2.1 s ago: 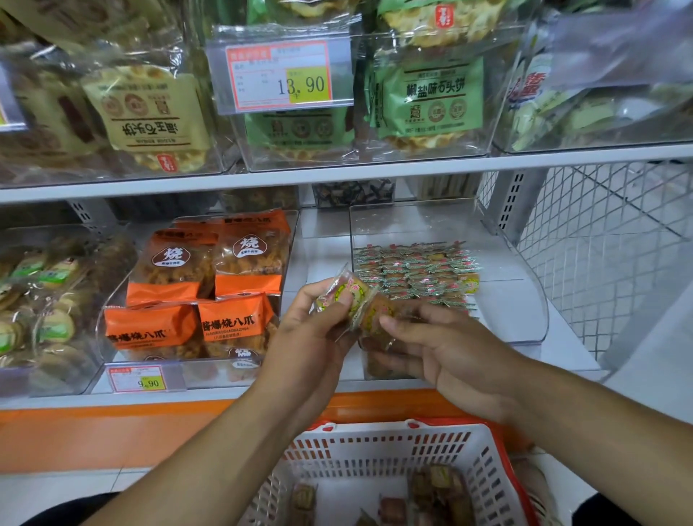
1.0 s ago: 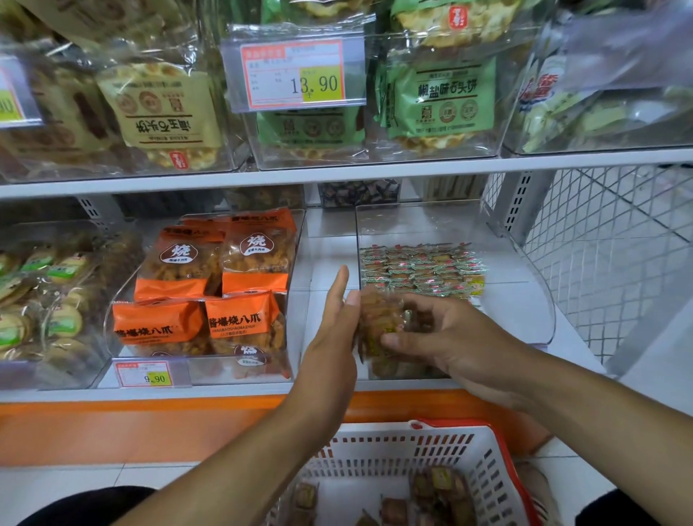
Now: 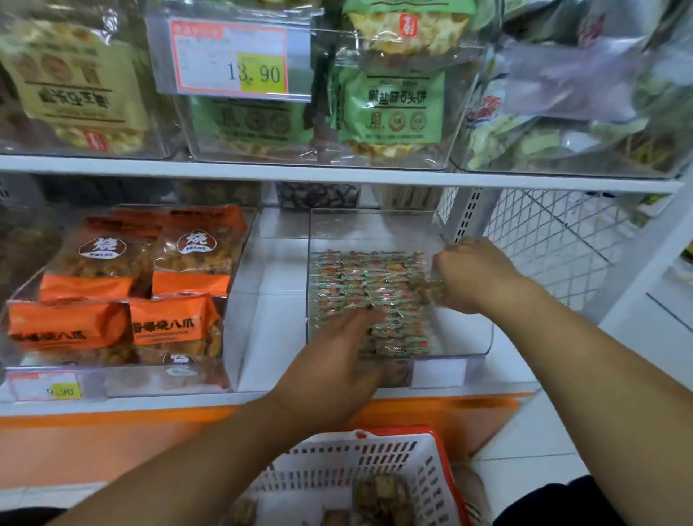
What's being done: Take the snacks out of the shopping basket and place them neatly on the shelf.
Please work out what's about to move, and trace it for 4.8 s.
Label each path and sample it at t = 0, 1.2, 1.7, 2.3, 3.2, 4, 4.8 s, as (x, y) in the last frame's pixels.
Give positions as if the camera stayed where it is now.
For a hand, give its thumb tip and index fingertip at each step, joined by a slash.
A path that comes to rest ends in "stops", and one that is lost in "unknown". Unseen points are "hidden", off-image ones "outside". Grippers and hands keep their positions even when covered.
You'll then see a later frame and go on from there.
bunch of small wrapped snacks: (433, 284) hidden (419, 292) stops
bunch of small wrapped snacks: hidden outside outside outside (307, 518) (332, 348) (329, 352)
bunch of small wrapped snacks: hidden outside outside outside outside (289, 370) (282, 373)
left hand: (396, 359)/(389, 308) (361, 419)/(362, 390) outside outside (309, 486)/(325, 497) (310, 325)/(332, 325) (306, 318)/(333, 338)
right hand: (427, 294)/(436, 270) (417, 320)/(408, 324) outside/(325, 523) outside outside/(311, 518) (338, 343)/(334, 323) (356, 357)/(330, 324)

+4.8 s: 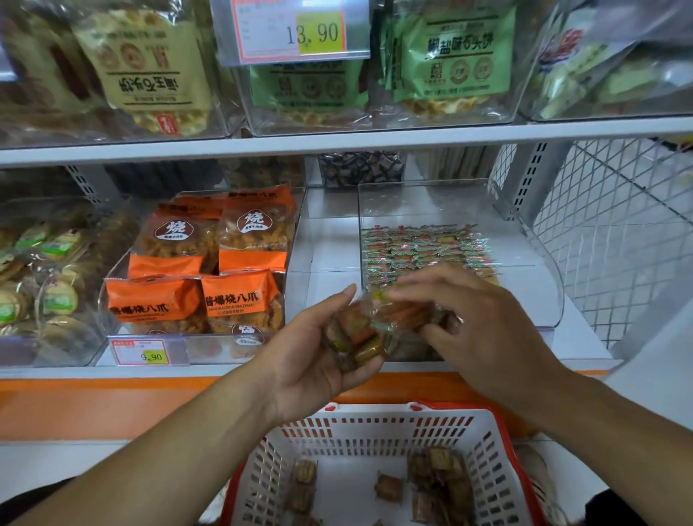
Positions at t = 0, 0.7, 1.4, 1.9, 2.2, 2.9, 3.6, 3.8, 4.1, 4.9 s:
bunch of small wrapped snacks: (401, 312) (415, 310) (421, 343) (426, 363) (434, 276) (434, 266) (416, 332) (419, 324) (438, 314) (417, 331)
bunch of small wrapped snacks: (353, 334) (359, 330) (364, 361) (373, 371) (388, 367) (365, 319) (363, 336) (373, 343) (379, 340) (341, 315)
left hand: (365, 288)/(390, 309) (367, 316)/(372, 305) (379, 342)/(382, 331) (390, 339)/(395, 334) (397, 330)/(414, 342) (385, 307)/(386, 297) (362, 283)/(406, 316) (379, 291)/(419, 328) (392, 321)/(407, 308) (376, 318)/(361, 302)
right hand: (416, 326)/(389, 293) (409, 305)/(398, 287) (428, 343)/(417, 304) (414, 360)/(390, 319) (435, 274)/(426, 244) (445, 259)/(411, 248) (421, 335)/(396, 282) (423, 332)/(413, 293) (429, 329)/(419, 293) (440, 341)/(415, 306)

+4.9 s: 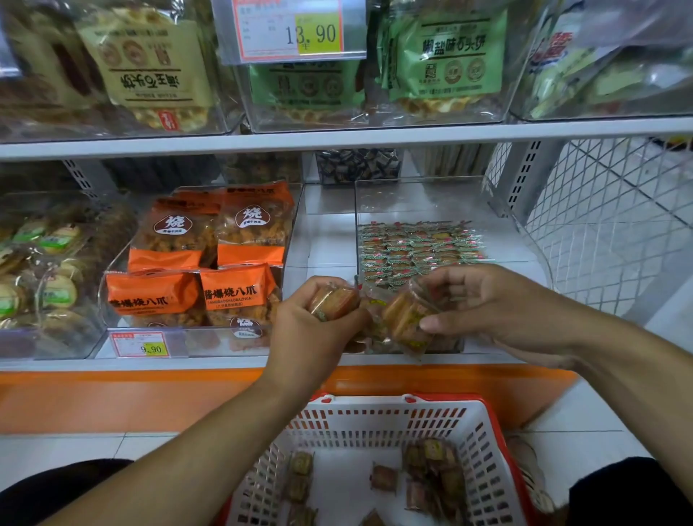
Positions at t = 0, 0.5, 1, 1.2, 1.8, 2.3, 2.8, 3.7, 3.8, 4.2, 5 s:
bunch of small wrapped snacks: (408, 318) (416, 327) (479, 276) (475, 280) (469, 277) stops
bunch of small wrapped snacks: (338, 306) (359, 303) (400, 297) (397, 301) (400, 310) (392, 309) (388, 306) (377, 295) (385, 293) (382, 307) (403, 325)
left hand: (372, 311)/(357, 296) (394, 303)/(383, 294) (432, 291)/(418, 281) (428, 298)/(417, 289) (407, 289)/(413, 283) (383, 282)/(409, 292) (381, 283)/(401, 293) (404, 291)/(377, 271) (337, 248)/(362, 271) (353, 272)/(394, 290) (394, 271)/(435, 309)
right hand: (432, 332)/(409, 299) (428, 338)/(400, 308) (489, 281)/(485, 269) (493, 281)/(484, 259) (489, 274)/(478, 249) (398, 333)/(389, 309) (409, 313)/(404, 288) (404, 305)/(400, 277) (411, 294)/(405, 275) (401, 310)/(381, 266) (395, 334)/(381, 304)

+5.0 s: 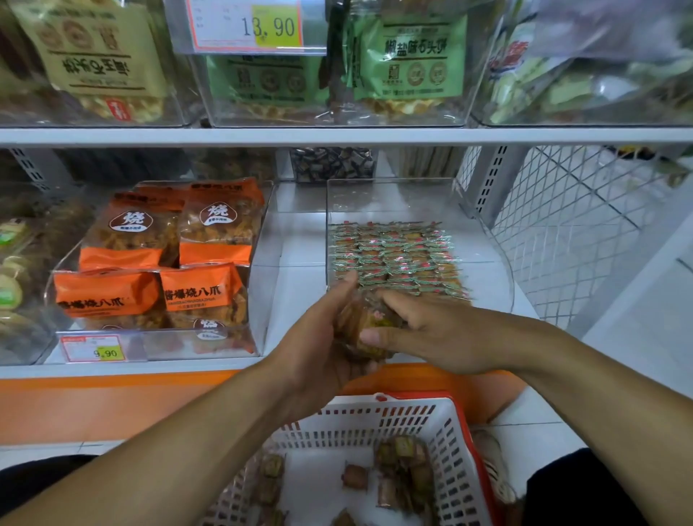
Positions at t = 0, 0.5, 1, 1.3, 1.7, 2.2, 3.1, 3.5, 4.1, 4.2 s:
bunch of small wrapped snacks: (368, 325) (463, 276) (459, 287) (458, 293) stops
bunch of small wrapped snacks: hidden hidden hidden hidden hidden outside outside outside outside (376, 516)
bunch of small wrapped snacks: hidden hidden hidden hidden hidden outside outside outside outside (325, 524)
left hand: (360, 271)/(400, 309) (404, 359)/(402, 296) (393, 368)/(395, 298) (395, 370)/(398, 303) (394, 368)/(398, 301) (375, 374)/(382, 359) outside outside outside (325, 511)/(339, 512)
right hand: (359, 334)/(348, 305) (468, 294)/(458, 260) (464, 307)/(460, 288) (481, 308)/(479, 301) (483, 306)/(472, 298) (416, 362)/(420, 352) outside outside outside (380, 514)/(362, 504)

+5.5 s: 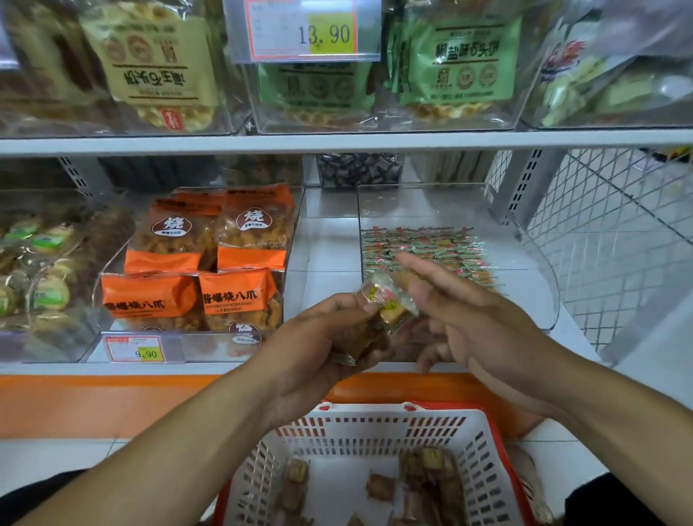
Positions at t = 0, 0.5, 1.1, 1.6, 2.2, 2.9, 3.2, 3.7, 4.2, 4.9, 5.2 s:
bunch of small wrapped snacks: (403, 309) (415, 299) (425, 316) (450, 321) (434, 309) (417, 308) (416, 317) (414, 283) (389, 233) (373, 232) (375, 229)
bunch of small wrapped snacks: (363, 331) (367, 343) (363, 343) (375, 331) (370, 320) (357, 309) (354, 339) (361, 320) (393, 287) (377, 289) (348, 274)
left hand: (376, 308)/(378, 309) (373, 295)/(400, 305) (380, 305)/(395, 325) (384, 316)/(376, 271) (379, 302)/(391, 290) (370, 296)/(374, 305) (367, 284)/(381, 324) (376, 267)/(389, 288) (410, 247)/(401, 250) (384, 246)/(390, 256) (346, 262)/(356, 255)
right hand: (407, 295)/(396, 249) (410, 317)/(396, 279) (431, 317)/(405, 274) (458, 336)/(428, 294) (435, 324)/(416, 289) (422, 333)/(409, 284) (430, 334)/(411, 291) (421, 302)/(398, 272) (382, 243)/(397, 219) (385, 240)/(392, 219) (393, 213)/(398, 200)

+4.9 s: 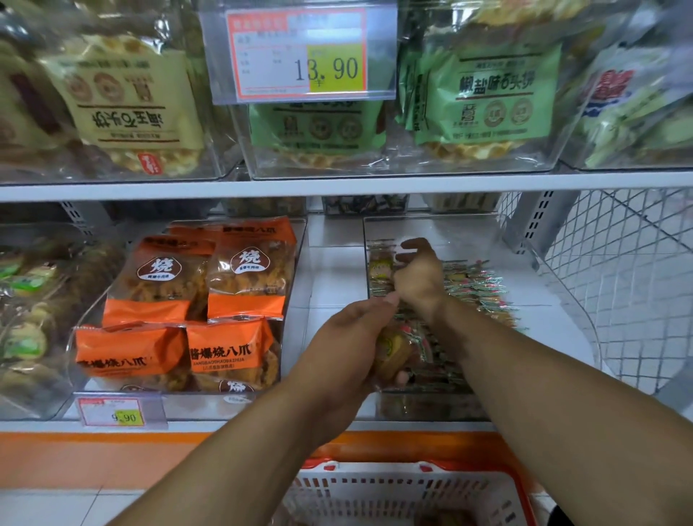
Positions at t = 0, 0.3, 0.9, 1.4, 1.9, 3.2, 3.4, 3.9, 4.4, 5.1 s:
bunch of small wrapped snacks: (390, 352) (356, 333) (388, 321) (428, 299) (390, 273) (386, 287) (386, 287) hidden hidden hidden
left hand: (396, 296)/(402, 305) (352, 314)/(364, 304) (352, 311)/(355, 282) (396, 331)/(408, 278) (418, 365)/(389, 281) outside outside outside outside outside
right hand: (394, 275)/(401, 252) (403, 249)/(408, 235) (406, 333)/(417, 305) (415, 322)/(422, 292) (393, 280)/(403, 242) (391, 519)/(372, 518) outside outside outside outside

